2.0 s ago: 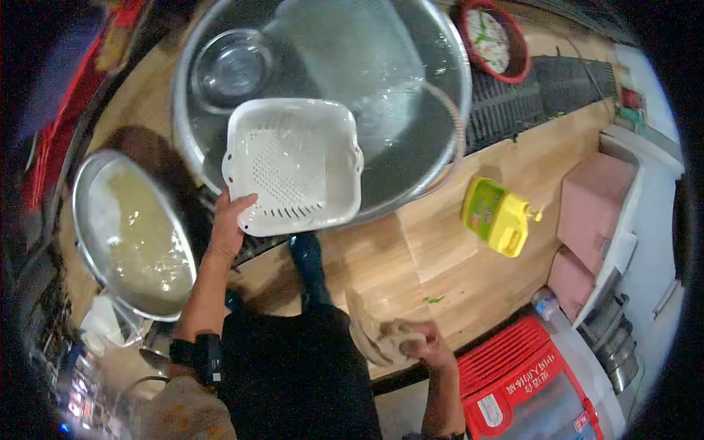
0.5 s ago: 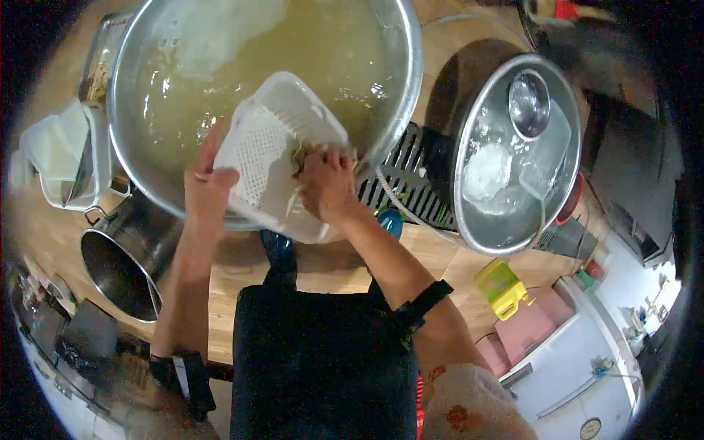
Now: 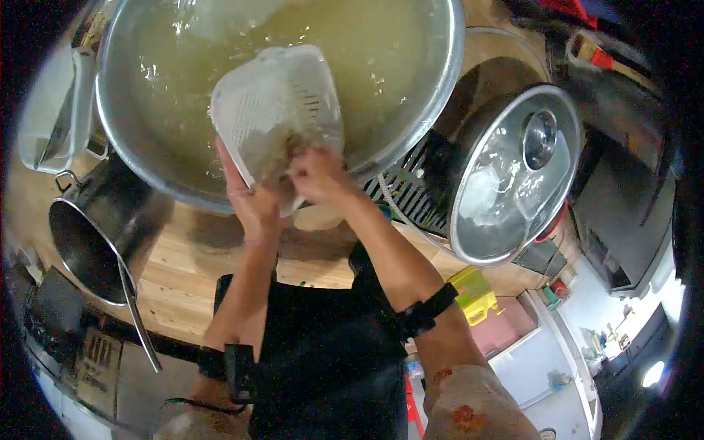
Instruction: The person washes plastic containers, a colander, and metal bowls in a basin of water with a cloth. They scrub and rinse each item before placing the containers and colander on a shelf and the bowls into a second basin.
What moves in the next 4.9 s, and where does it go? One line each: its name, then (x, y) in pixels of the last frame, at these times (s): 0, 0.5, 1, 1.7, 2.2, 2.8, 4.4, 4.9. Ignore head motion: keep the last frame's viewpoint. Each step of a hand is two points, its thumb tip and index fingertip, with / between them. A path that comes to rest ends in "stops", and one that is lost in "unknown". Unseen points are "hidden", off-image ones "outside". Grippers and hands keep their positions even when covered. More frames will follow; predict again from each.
white plastic colander: (277, 123) (273, 120) (270, 127) (277, 127) (255, 132) (268, 90) (546, 201) (546, 201)
beige dishcloth: (288, 152) (261, 159) (250, 172) (262, 169) (262, 154) (401, 182) (437, 238) (377, 118)
left hand: (266, 175)/(226, 146) (237, 185)/(211, 138) (226, 195)/(205, 148) (226, 193)/(195, 142) (218, 190)/(201, 146) (267, 142)/(261, 128) (287, 130)/(280, 122) (287, 81)/(275, 71)
right hand: (291, 182)/(293, 171) (269, 176)/(269, 162) (253, 177)/(254, 164) (260, 184)/(261, 170) (259, 179)/(254, 166) (418, 205)/(424, 193) (457, 238)/(454, 228) (377, 120)/(385, 112)

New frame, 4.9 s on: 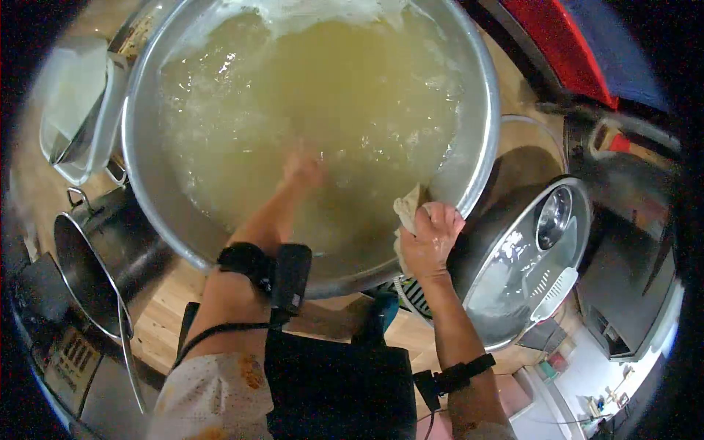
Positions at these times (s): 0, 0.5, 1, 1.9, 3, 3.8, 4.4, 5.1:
beige dishcloth: (409, 222) (407, 214) (406, 220) (393, 265) (376, 314) (420, 290) (404, 218) (339, 176)
steel wool scourer: hidden hidden (261, 233) (196, 275) stops
translucent white rectangular tub: (75, 93) (75, 93) (75, 93) (75, 93) (110, 83) (276, 101) (306, 140) (297, 150)
left hand: (318, 157)/(307, 142) (343, 234)/(342, 209) (217, 268)/(219, 242) (118, 302)/(120, 292) unknown
right hand: (408, 224)/(418, 218) (409, 224)/(414, 211) (397, 224)/(414, 214) (389, 265)/(405, 254) (381, 325)/(387, 315) (430, 300)/(431, 290) (416, 212)/(406, 190) (316, 192)/(318, 187)

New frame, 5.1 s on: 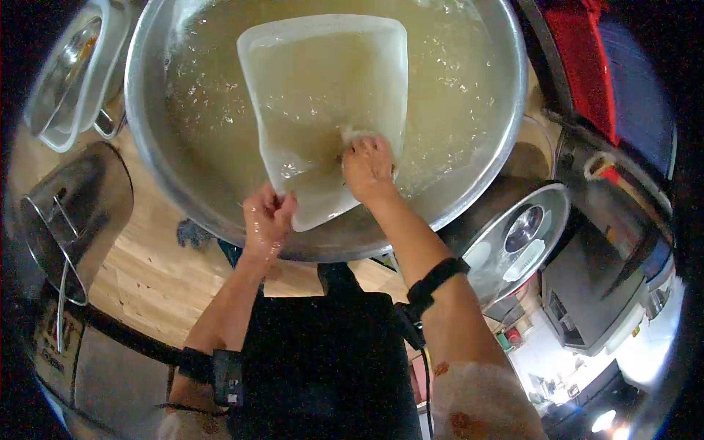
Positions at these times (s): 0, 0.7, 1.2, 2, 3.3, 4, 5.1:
beige dishcloth: (361, 145) (301, 147) (232, 204) (304, 145) (306, 220) (343, 214) (253, 127)
translucent white rectangular tub: (327, 115) (306, 164) (262, 198) (251, 202) (343, 166) (317, 160) (279, 178)
left hand: (291, 191)/(291, 194) (260, 243)/(266, 222) (188, 249)/(188, 235) (166, 254)/(159, 255) (272, 222)/(265, 212) (241, 221)/(234, 218) (238, 232)/(235, 217)
right hand: (337, 158)/(337, 152) (296, 170)/(306, 156) (237, 245)/(229, 227) (289, 175)/(292, 160) (297, 267)/(301, 235) (332, 219)/(332, 218) (257, 157)/(251, 140)

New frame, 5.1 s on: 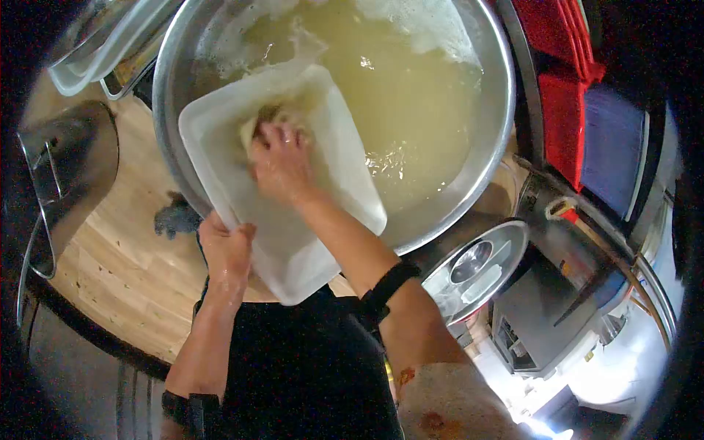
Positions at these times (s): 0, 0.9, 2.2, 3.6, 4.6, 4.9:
beige dishcloth: (271, 129) (326, 233) (392, 202) (309, 193) (189, 149) (314, 179)
translucent white rectangular tub: (283, 181) (311, 158) (318, 114) (218, 214) (239, 204) (183, 176)
left hand: (244, 224)/(243, 210) (256, 192)/(253, 187) (367, 229)/(394, 192) (180, 281)/(193, 256) (127, 240)/(146, 234) (92, 244)/(112, 226)
right hand: (268, 158)/(266, 140) (333, 247)/(331, 237) (412, 203)/(404, 189) (283, 244)/(288, 222) (172, 221)/(168, 181) (315, 175)/(321, 178)

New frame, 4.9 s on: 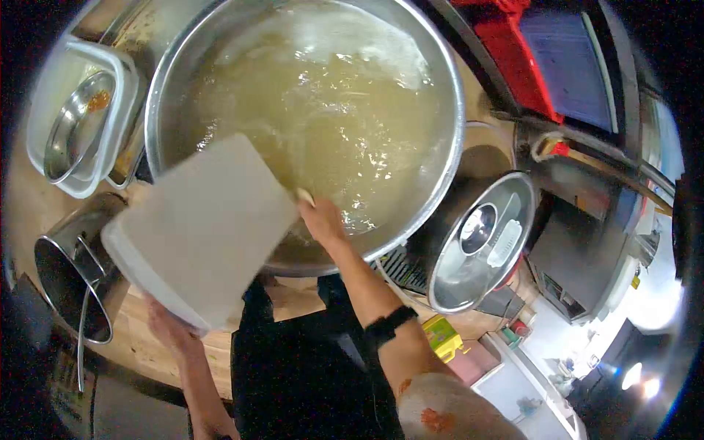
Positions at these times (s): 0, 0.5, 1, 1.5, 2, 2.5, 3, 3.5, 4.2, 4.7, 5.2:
beige dishcloth: (306, 200) (341, 204) (345, 216) stops
translucent white rectangular tub: (201, 231) (253, 119) (260, 136) (208, 89) (474, 294) stops
stainless steel bowl: (79, 126) (79, 126) (79, 126) (79, 126) (79, 126) (79, 126) (79, 126) (68, 141) (137, 273) (116, 251) (138, 198)
left hand: (144, 297)/(156, 282) (312, 186)/(318, 163) (282, 220)/(297, 199) (84, 160)/(97, 128) (505, 306)/(500, 303) (250, 293)/(253, 296) (86, 219)/(74, 211) (74, 176)/(77, 173) (155, 318)/(137, 300) (127, 279)/(98, 274) (140, 228)/(115, 212)
right hand: (301, 198)/(309, 199) (357, 223)/(364, 210) (381, 233)/(387, 216) (404, 334)/(404, 325) (409, 362)/(407, 354) (409, 332)/(406, 325) (387, 304)/(383, 300) (368, 310)/(365, 304) (364, 175)/(363, 169) (188, 217)/(183, 221) (254, 165)/(244, 162)

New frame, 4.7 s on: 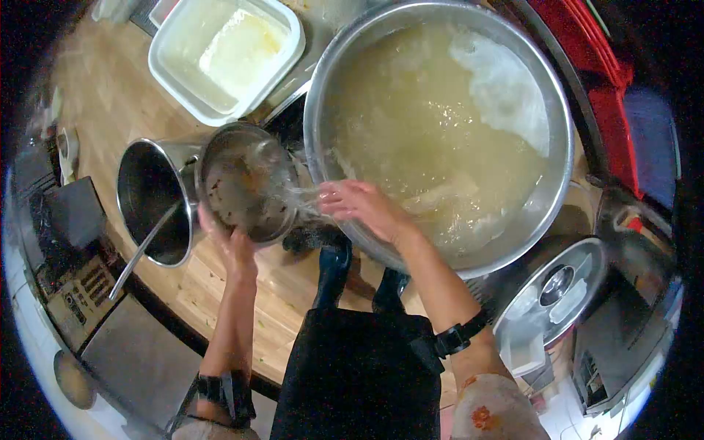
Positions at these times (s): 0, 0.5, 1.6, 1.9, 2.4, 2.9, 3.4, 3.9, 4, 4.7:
beige dishcloth: (440, 195) (440, 195) (384, 191) (394, 213) (398, 213) (403, 173) (436, 208) (438, 180) (447, 207) (450, 204)
stainless steel bowl: (246, 184) (282, 146) (243, 139) (339, 109) (408, 181) (425, 205) (436, 218) (427, 225) (425, 199) (438, 161)
left hand: (243, 215)/(207, 200) (271, 174)/(246, 150) (231, 205)/(205, 187) (300, 183)/(285, 154) (375, 221)/(368, 187) (396, 233)/(392, 205) (397, 223)/(403, 202) (393, 211)/(400, 191) (396, 203)/(401, 175) (393, 167)/(390, 161)
right hand: (351, 180)/(335, 183) (406, 159)/(395, 154) (391, 199)/(400, 175) (400, 220)/(399, 208) (395, 227)/(394, 215) (397, 183)/(404, 172) (434, 214)/(437, 206) (431, 183)/(441, 163) (446, 199)/(455, 195) (461, 196)/(451, 200)

